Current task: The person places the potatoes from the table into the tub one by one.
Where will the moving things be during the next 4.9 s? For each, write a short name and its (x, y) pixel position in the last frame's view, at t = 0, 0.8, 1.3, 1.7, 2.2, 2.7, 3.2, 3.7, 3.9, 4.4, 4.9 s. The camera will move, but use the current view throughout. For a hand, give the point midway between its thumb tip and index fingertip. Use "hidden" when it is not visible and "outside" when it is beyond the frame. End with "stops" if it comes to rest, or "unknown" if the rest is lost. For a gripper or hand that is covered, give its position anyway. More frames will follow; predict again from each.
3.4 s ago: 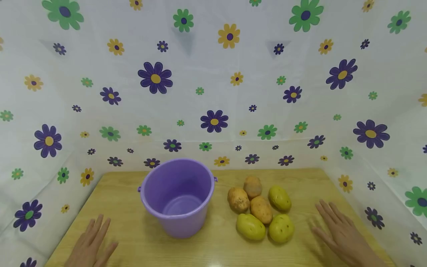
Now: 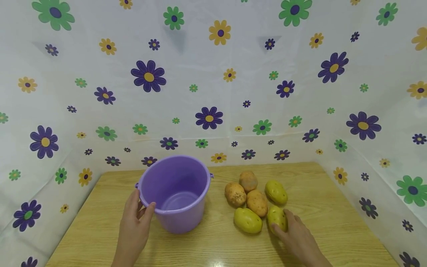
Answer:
yellow potato with dark spots: (277, 220) (277, 220) (278, 221) (280, 216) (284, 202) (291, 185) (284, 182) (268, 179) (261, 177) (242, 175) (218, 172)
right hand: (277, 213) (277, 216) (281, 220) (283, 215) (286, 200) (292, 184) (286, 181) (270, 176) (264, 175) (246, 172) (223, 170)

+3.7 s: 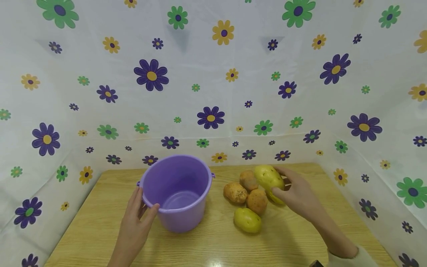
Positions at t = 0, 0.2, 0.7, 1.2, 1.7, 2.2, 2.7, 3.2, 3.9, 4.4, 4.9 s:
yellow potato with dark spots: (269, 179) (262, 177) (243, 174) (219, 172) (195, 175) (174, 181) (168, 184) (165, 196) (182, 198) (195, 199) (195, 199)
right hand: (271, 176) (266, 175) (247, 172) (225, 170) (200, 173) (180, 180) (175, 183) (172, 185) (174, 184) (185, 176) (198, 172)

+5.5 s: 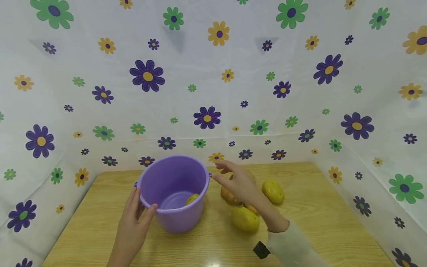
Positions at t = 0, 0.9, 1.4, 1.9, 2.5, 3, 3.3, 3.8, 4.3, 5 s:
right hand: (215, 168) (254, 169) (272, 170) (280, 173) (281, 177) (278, 184) (277, 187) (275, 189) stops

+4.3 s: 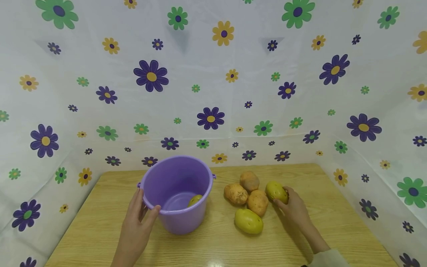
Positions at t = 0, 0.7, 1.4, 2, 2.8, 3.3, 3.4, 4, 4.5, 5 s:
smooth yellow-green potato: (277, 193) (277, 193) (279, 192) (281, 187) (287, 168) (290, 160) (289, 160) (279, 161) (263, 161) (247, 163)
right hand: (279, 192) (279, 192) (278, 191) (281, 186) (286, 169) (289, 161) (289, 161) (278, 162) (264, 163) (248, 163)

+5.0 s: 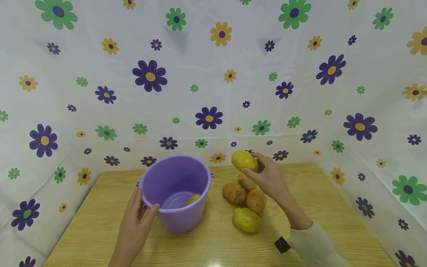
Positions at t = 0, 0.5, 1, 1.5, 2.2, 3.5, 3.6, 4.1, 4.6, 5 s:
smooth yellow-green potato: (245, 162) (227, 163) (208, 166) (192, 170) (178, 178) (177, 196) stops
right hand: (246, 162) (228, 163) (210, 166) (195, 171) (181, 178) (184, 178) (186, 177) (197, 171) (209, 166) (219, 166)

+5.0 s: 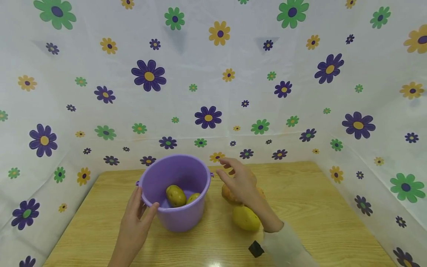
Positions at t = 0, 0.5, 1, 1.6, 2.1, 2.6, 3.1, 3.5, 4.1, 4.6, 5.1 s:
right hand: (219, 165) (235, 165) (251, 168) (263, 176) (266, 183) (265, 194) (263, 200) (261, 201) (260, 199) stops

